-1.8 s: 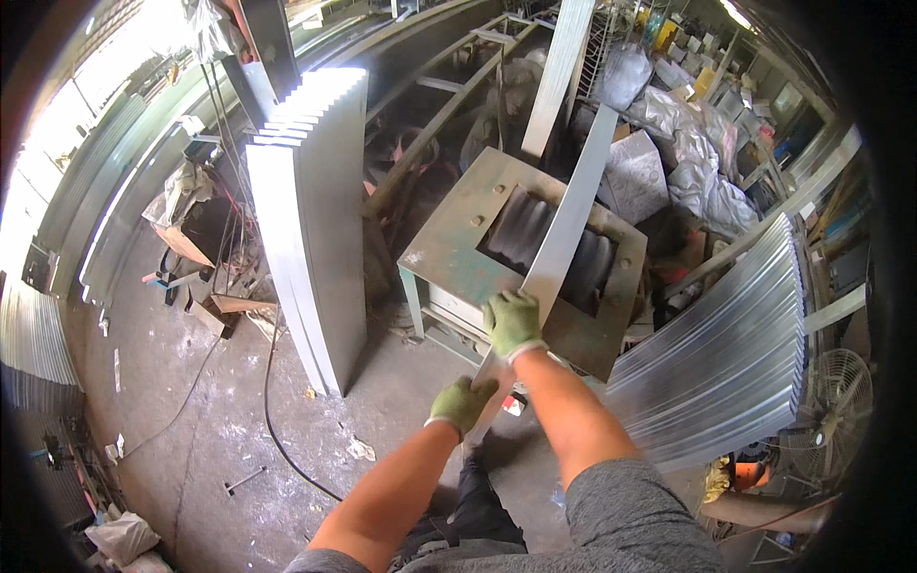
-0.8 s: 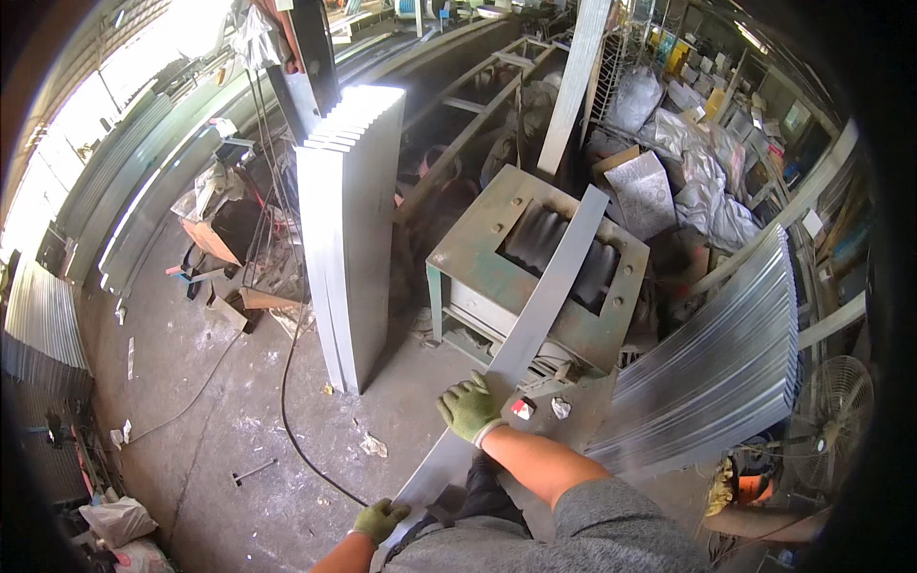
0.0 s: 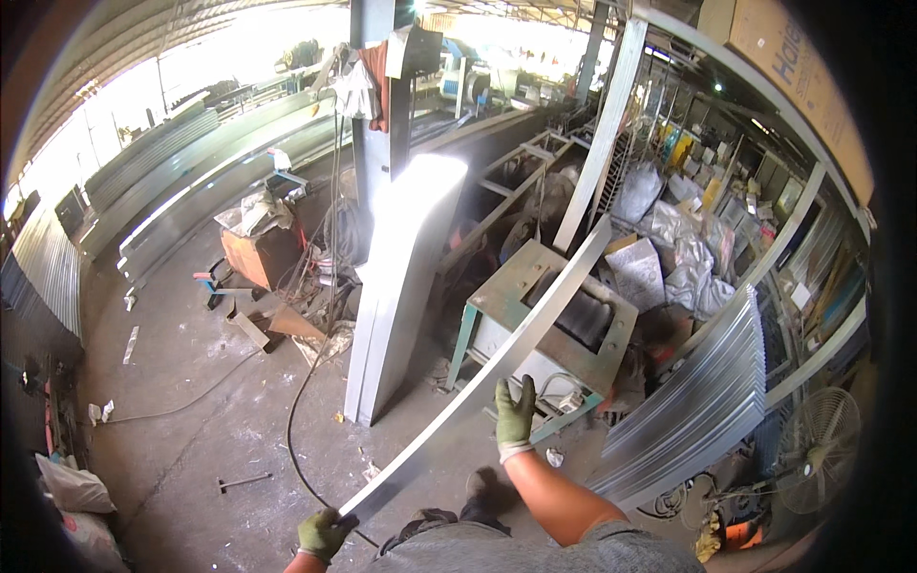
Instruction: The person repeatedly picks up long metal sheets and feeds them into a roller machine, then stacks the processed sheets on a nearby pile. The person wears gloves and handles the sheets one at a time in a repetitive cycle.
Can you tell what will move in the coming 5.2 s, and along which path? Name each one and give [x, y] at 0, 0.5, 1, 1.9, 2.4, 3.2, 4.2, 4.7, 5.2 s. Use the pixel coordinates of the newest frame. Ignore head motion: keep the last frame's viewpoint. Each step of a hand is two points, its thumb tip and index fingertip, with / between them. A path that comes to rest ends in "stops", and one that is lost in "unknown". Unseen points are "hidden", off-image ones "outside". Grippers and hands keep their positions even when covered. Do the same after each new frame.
long flat aluminium bar: [487, 380] [554, 325] [400, 392] [525, 396] [548, 367] [513, 415] [541, 380] [533, 389] [510, 416]
left hand: [354, 524]/[337, 526] [416, 486]/[413, 459] [257, 403]/[215, 363] [408, 522]/[397, 520] [460, 479]/[449, 478] [392, 553]/[386, 550] [486, 452]/[472, 461] [480, 450]/[467, 464] [427, 501]/[419, 510]
right hand: [494, 385]/[513, 374] [522, 347]/[525, 339] [454, 418]/[441, 389] [527, 397]/[517, 388] [560, 352]/[556, 344] [503, 423]/[498, 417] [533, 336]/[535, 338] [530, 343]/[538, 351] [493, 392]/[502, 398]

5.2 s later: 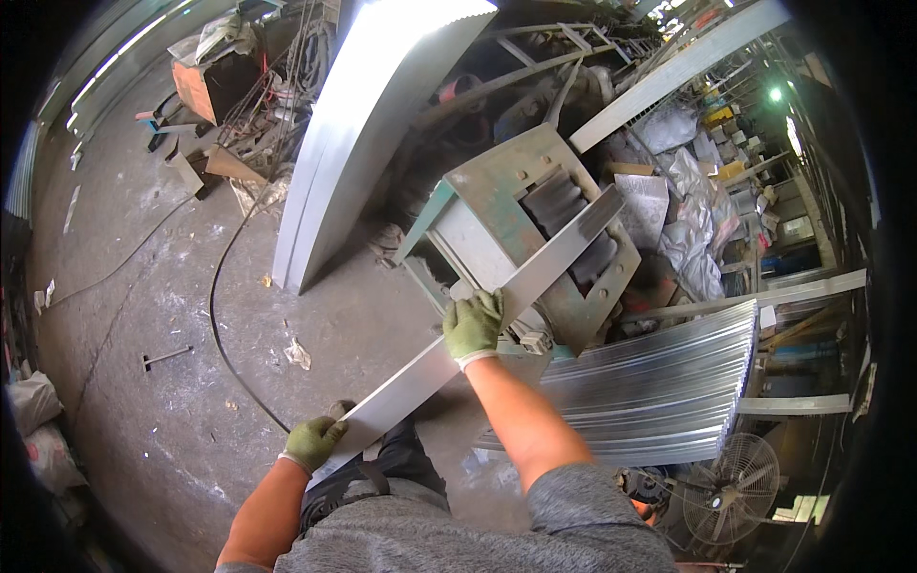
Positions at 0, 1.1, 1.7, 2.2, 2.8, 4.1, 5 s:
long flat aluminium bar: [461, 341] [494, 320] [429, 361] [485, 310] [469, 327] [476, 323] [498, 307]
left hand: [345, 426]/[336, 430] [388, 396]/[375, 402] [273, 470]/[272, 472] [364, 408]/[353, 404] [343, 454]/[346, 426] [336, 458]/[332, 436] [405, 389]/[384, 390]
right hand: [448, 304]/[457, 312] [496, 269]/[501, 275] [361, 390]/[367, 380] [459, 298]/[475, 314] [418, 325]/[432, 337] [401, 358]/[412, 363] [478, 265]/[486, 282]

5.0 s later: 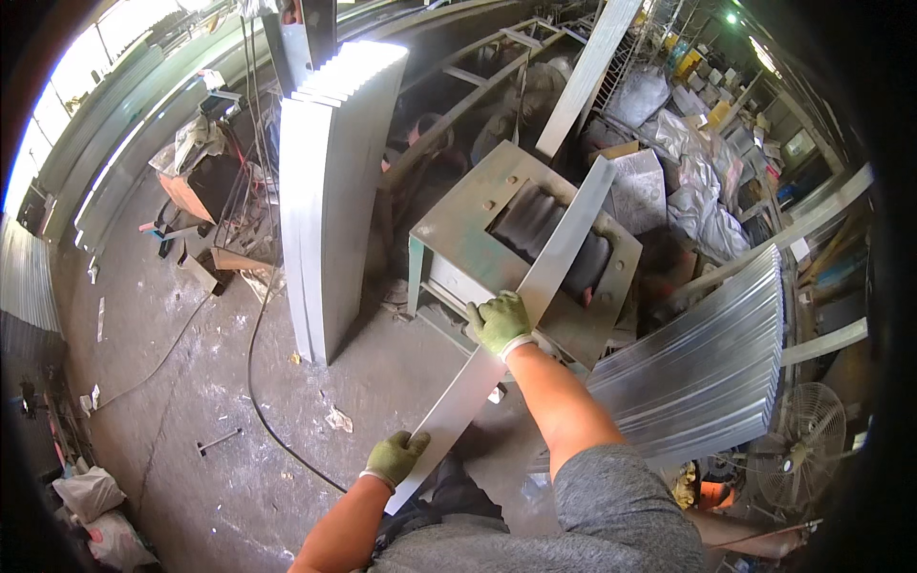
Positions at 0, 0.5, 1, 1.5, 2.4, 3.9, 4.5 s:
long flat aluminium bar: [502, 341] [473, 378] [457, 394] [432, 415] [473, 372] [162, 156] [284, 127]
left hand: [427, 438]/[412, 442] [378, 482]/[370, 487] [356, 505]/[350, 511] [322, 530]/[320, 532] [324, 482]/[307, 453] [191, 164]/[159, 147] [305, 130]/[282, 111]
right hand: [471, 306]/[486, 318] [419, 369]/[437, 379] [393, 404]/[409, 412] [358, 443]/[364, 437] [472, 374]/[463, 360] [530, 424]/[537, 425] [516, 410]/[515, 404]

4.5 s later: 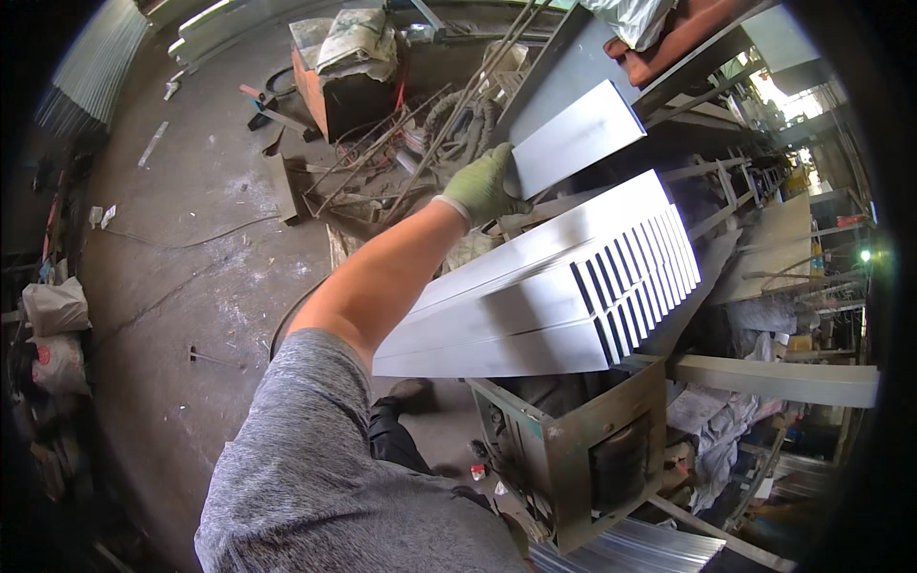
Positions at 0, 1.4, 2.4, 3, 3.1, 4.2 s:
long flat aluminium bar: [502, 179] [552, 225] hidden hidden hidden hidden
left hand: [525, 212]/[512, 150] [556, 219]/[556, 201] [355, 366]/[357, 370] [350, 411]/[343, 406] [350, 405]/[341, 404] [385, 501]/[396, 461]
right hand: [494, 524]/[495, 516] [477, 528]/[486, 516] [491, 563]/[490, 569] outside outside outside

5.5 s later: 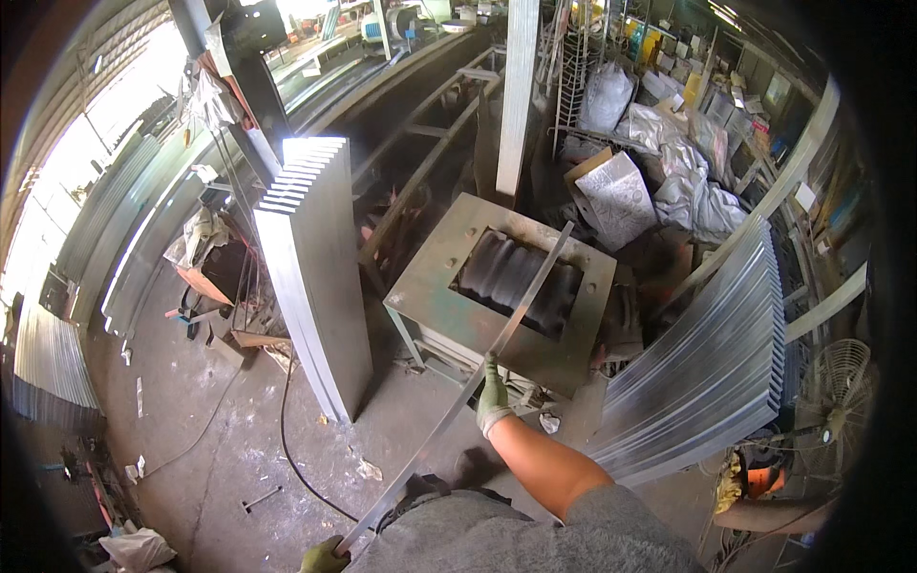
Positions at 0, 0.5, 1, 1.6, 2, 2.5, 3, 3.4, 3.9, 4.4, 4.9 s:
long flat aluminium bar: [480, 372] [484, 348] [478, 367] [443, 430] [451, 416] [491, 346] [514, 275] [529, 259] [512, 327] [464, 426] [472, 386]
left hand: [347, 551]/[341, 538] [386, 517]/[374, 511] [377, 540]/[377, 530] [349, 568]/[350, 563] [352, 563]/[354, 554] [415, 483]/[406, 486] [490, 344]/[475, 348] [496, 333]/[491, 331] [448, 453]/[439, 455] outside/[362, 567] [384, 536]/[377, 524]
right hand: [491, 353]/[477, 358] [482, 324]/[480, 330] [476, 344]/[476, 355] [427, 428]/[438, 430] [435, 415]/[447, 417] [492, 332]/[487, 349] [547, 466]/[545, 476] [552, 485]/[550, 482] [492, 421]/[482, 427] [430, 460]/[442, 450] [462, 363]/[493, 345]

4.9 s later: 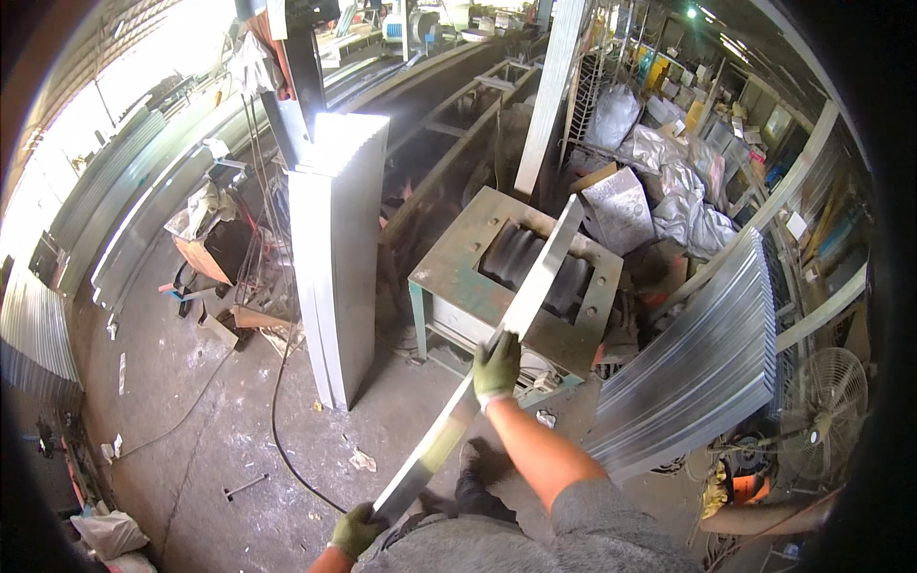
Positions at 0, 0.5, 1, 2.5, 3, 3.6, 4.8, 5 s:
long flat aluminium bar: [490, 365] [517, 319] [510, 347] [486, 371] [535, 279] [544, 259] [533, 294] [514, 338]
left hand: [388, 523]/[379, 511] [447, 427]/[434, 442] [432, 458]/[424, 473] [391, 510]/[375, 510] [487, 360]/[469, 368] [510, 324]/[492, 334] [471, 406]/[452, 418] [447, 456]/[428, 464]
right hand: [478, 345]/[508, 329] [523, 270]/[535, 262] [515, 299]/[526, 283] [472, 371]/[486, 344] [500, 358]/[508, 337] [526, 342]/[529, 326] [502, 300]/[506, 286] [476, 352]/[478, 343]

